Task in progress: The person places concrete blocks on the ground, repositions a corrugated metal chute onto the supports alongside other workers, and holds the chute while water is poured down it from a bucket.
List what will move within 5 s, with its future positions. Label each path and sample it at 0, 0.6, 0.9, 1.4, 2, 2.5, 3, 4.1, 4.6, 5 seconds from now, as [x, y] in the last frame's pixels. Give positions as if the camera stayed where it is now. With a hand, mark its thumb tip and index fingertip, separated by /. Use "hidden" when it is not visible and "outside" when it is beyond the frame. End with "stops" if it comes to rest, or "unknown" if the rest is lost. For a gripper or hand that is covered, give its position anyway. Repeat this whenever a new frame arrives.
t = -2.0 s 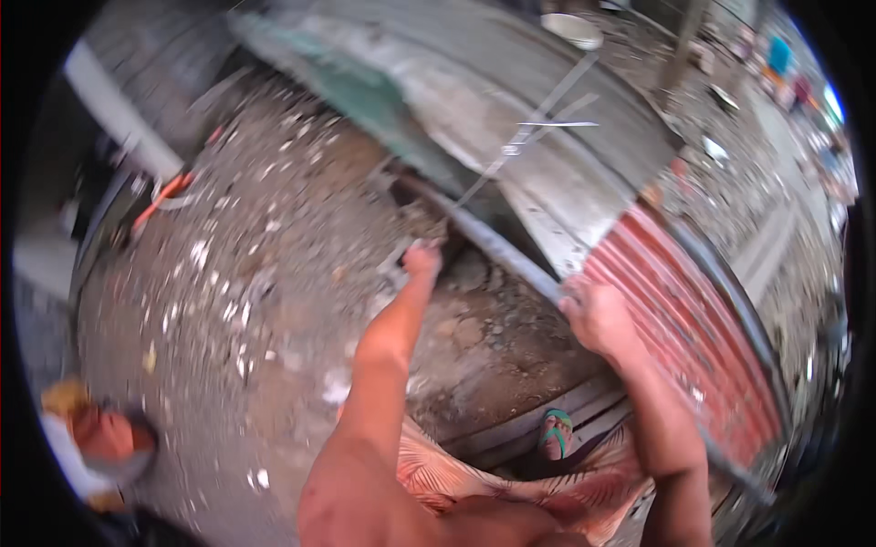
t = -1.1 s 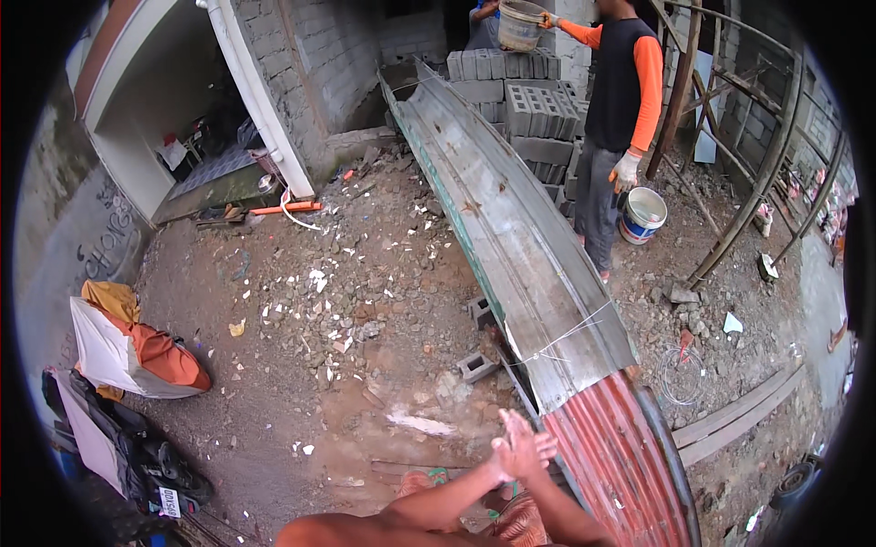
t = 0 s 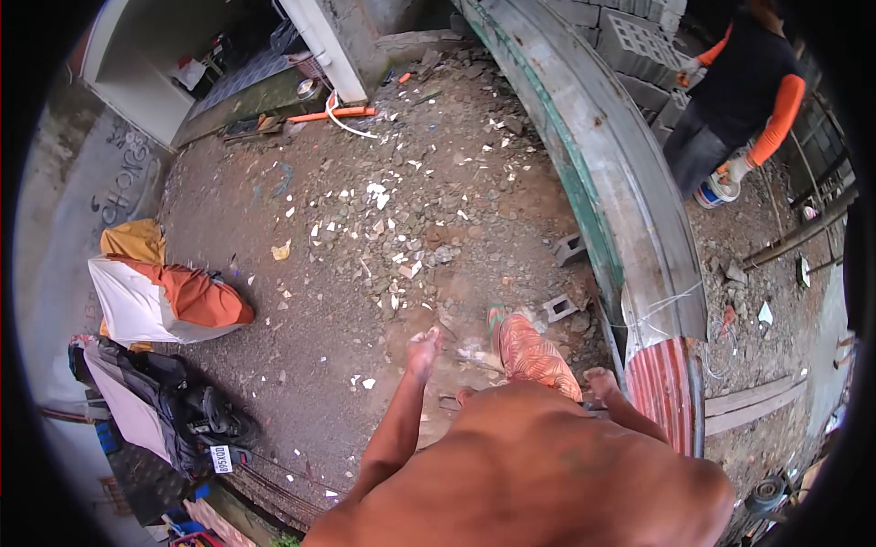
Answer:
corrugated metal chute: [609, 144] [609, 144] [609, 144] [609, 144] [609, 144] [609, 144] [609, 144] [609, 144] outside outside
left hand: [437, 326]/[437, 330] [370, 272]/[373, 279] [389, 231]/[391, 239] [401, 130]/[403, 138] [398, 93]/[397, 96] [395, 102]/[397, 108] [387, 94]/[387, 96] [381, 10]/[380, 10] outside outside
right hand: [586, 371]/[584, 375] [524, 179]/[522, 181] [533, 124]/[537, 125] [507, 276]/[503, 286] [509, 88]/[511, 94] [487, 42]/[489, 44] [438, 15]/[441, 17] outside outside outside

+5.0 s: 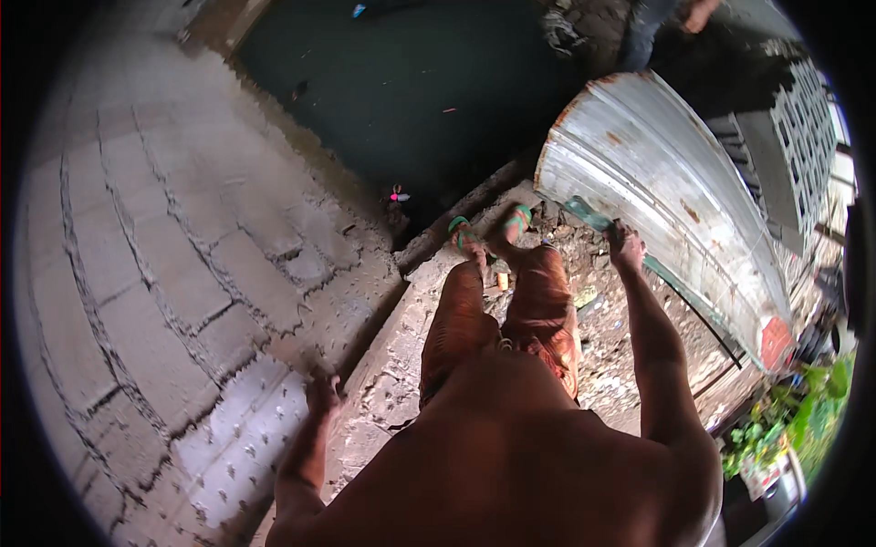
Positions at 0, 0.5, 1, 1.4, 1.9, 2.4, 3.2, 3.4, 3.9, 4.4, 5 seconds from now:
corrugated metal chute: [688, 219] [699, 216] [695, 211] [691, 200] [695, 207] [714, 236] [715, 238] [703, 219] [703, 208] [704, 213] [706, 216]
left hand: [347, 395]/[336, 375] [354, 404]/[339, 384] [354, 381]/[339, 364] [355, 369]/[340, 356] [359, 340]/[345, 329] [438, 195]/[427, 166] [562, 212]/[565, 208] [563, 217]/[570, 213] [570, 215]/[579, 211] [590, 219]/[574, 210] [588, 201]/[572, 205]
right hand: [606, 227]/[612, 223] [596, 228]/[602, 227] [596, 231]/[604, 229] [599, 232]/[607, 230] [604, 242]/[609, 242] [590, 246]/[595, 242] [585, 236]/[592, 227] [589, 242]/[594, 233] [599, 237]/[607, 233] [603, 234]/[609, 236] [603, 229]/[606, 232]

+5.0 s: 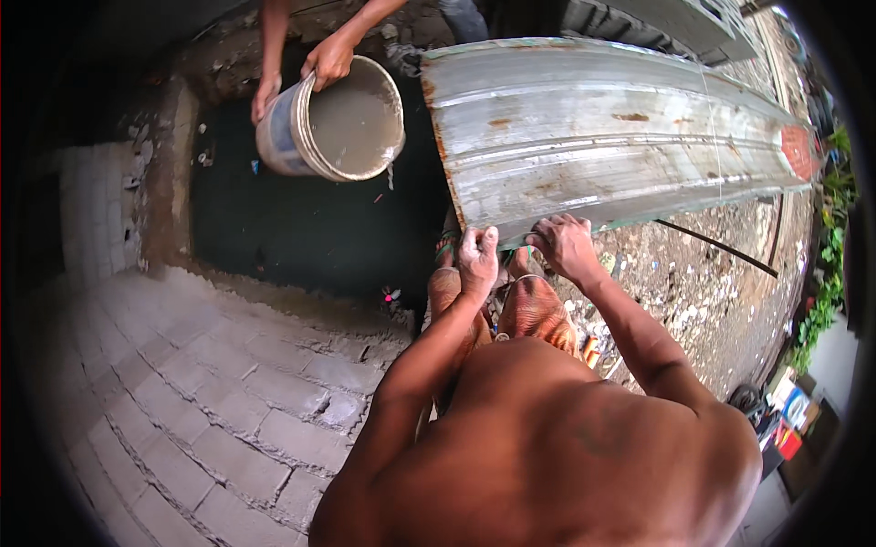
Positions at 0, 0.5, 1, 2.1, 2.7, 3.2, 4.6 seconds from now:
corrugated metal chute: [630, 126] [652, 127] [667, 136] [663, 143] [670, 143] stops
left hand: [494, 225]/[488, 236] [483, 225]/[481, 241] [470, 227]/[464, 239] [503, 235]/[484, 231] [492, 237]/[470, 238] [481, 230]/[462, 237] [482, 221]/[460, 229]
right hand: [533, 235]/[543, 232] [527, 239]/[537, 234] [520, 240]/[526, 235] [526, 238]/[541, 227] [519, 240]/[528, 231] [521, 236]/[526, 230] [523, 228]/[526, 224]

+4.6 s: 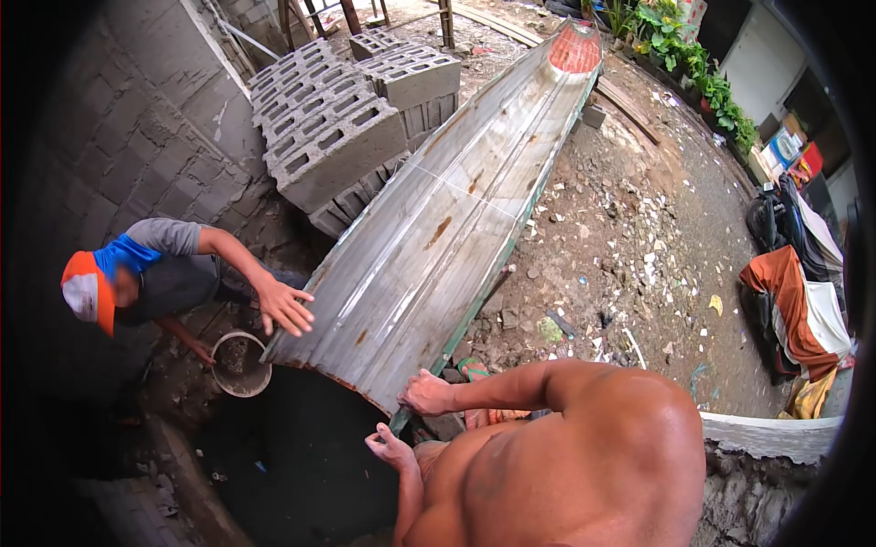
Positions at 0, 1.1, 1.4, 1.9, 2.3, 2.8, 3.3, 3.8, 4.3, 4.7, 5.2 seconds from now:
corrugated metal chute: [445, 235] [409, 274] [409, 288] [405, 300] [398, 315] [398, 302] [414, 267] [441, 244] [449, 230] [457, 230] [447, 240]
left hand: [379, 421]/[381, 433] [388, 420]/[389, 429] [389, 418]/[388, 427] [391, 418]/[390, 428] [392, 412]/[393, 421] [391, 415]/[394, 419] [387, 415]/[391, 421] [378, 420]/[384, 425] [384, 418]/[388, 426] [375, 414]/[379, 424] [377, 414]/[376, 423]
right hand: [408, 402]/[411, 397] [419, 402]/[415, 392] [422, 400]/[418, 391] [421, 399]/[419, 392] [420, 394]/[421, 385] [421, 392]/[425, 383] [417, 395]/[419, 387] [413, 399]/[406, 393] [417, 398]/[413, 392] [406, 397]/[405, 387] [406, 396]/[406, 386]

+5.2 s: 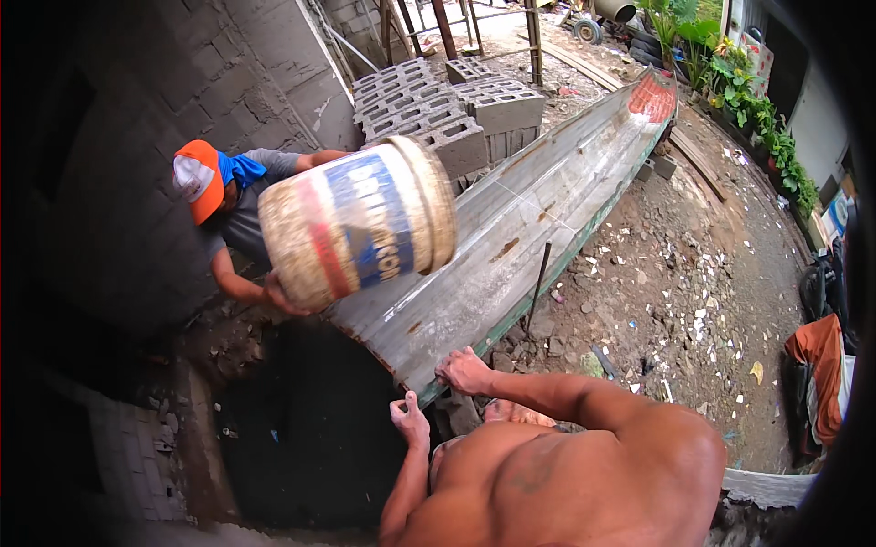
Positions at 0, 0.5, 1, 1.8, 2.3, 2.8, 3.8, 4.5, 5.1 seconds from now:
corrugated metal chute: [506, 246] [490, 260] [480, 276] [479, 273] [474, 286] [485, 313] [494, 339] [453, 337] [480, 281]
broken concrete chunk: hidden hidden hidden hidden hidden hidden [556, 397] [537, 397] [495, 387]
left hand: [410, 390]/[406, 402] [423, 393]/[414, 396] [426, 396]/[419, 401] [425, 415]/[417, 405] [418, 401]/[417, 403] [397, 405]/[395, 404] [389, 431]/[384, 411] [417, 406]/[394, 401] [406, 388]/[417, 377]
right hand: [442, 379]/[444, 371] [454, 374]/[451, 372] [452, 379]/[453, 370] [449, 380]/[456, 369] [560, 362]/[591, 335] [564, 402]/[576, 396] [551, 394]/[571, 394] [539, 390]/[556, 384] [503, 390]/[511, 378]

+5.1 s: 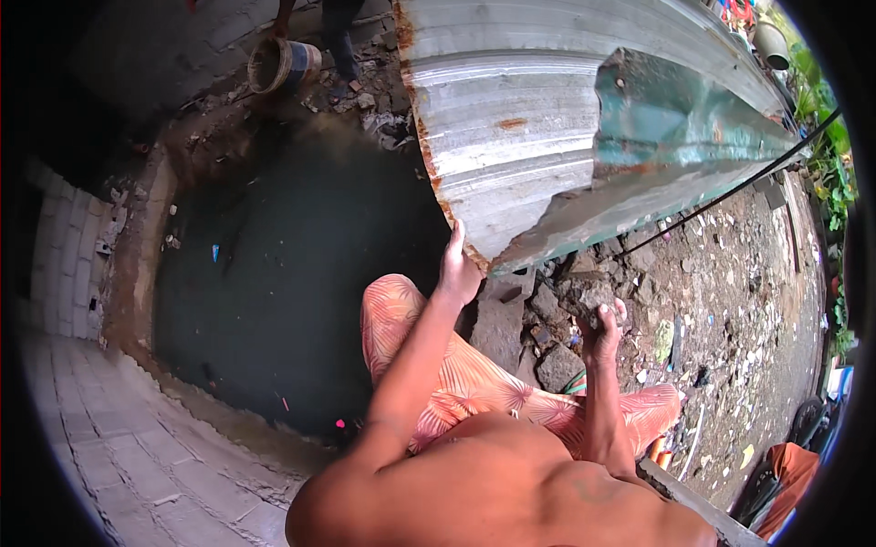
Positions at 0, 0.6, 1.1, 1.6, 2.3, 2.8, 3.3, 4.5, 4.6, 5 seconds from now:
corrugated metal chute: [657, 116] [684, 124] [667, 127] [689, 128] [672, 98] [636, 105] [622, 123] [622, 123] [622, 123] [619, 134]
broken concrete chunk: [589, 295] [569, 299] [548, 260] [524, 234] hidden hidden hidden hidden hidden hidden
left hand: [455, 215]/[479, 209] [458, 205]/[473, 196] [474, 190]/[487, 188] [486, 189]/[490, 192] [492, 185]/[500, 173] [478, 184]/[479, 165] [473, 206]/[481, 201] [475, 184]/[463, 169] [483, 181]/[472, 168] [508, 197]/[495, 176]
right hand: [604, 306]/[615, 296] [574, 315]/[596, 299] [550, 278]/[580, 256] [508, 234]/[544, 213] [506, 199]/[523, 183] [515, 200]/[521, 186] unknown

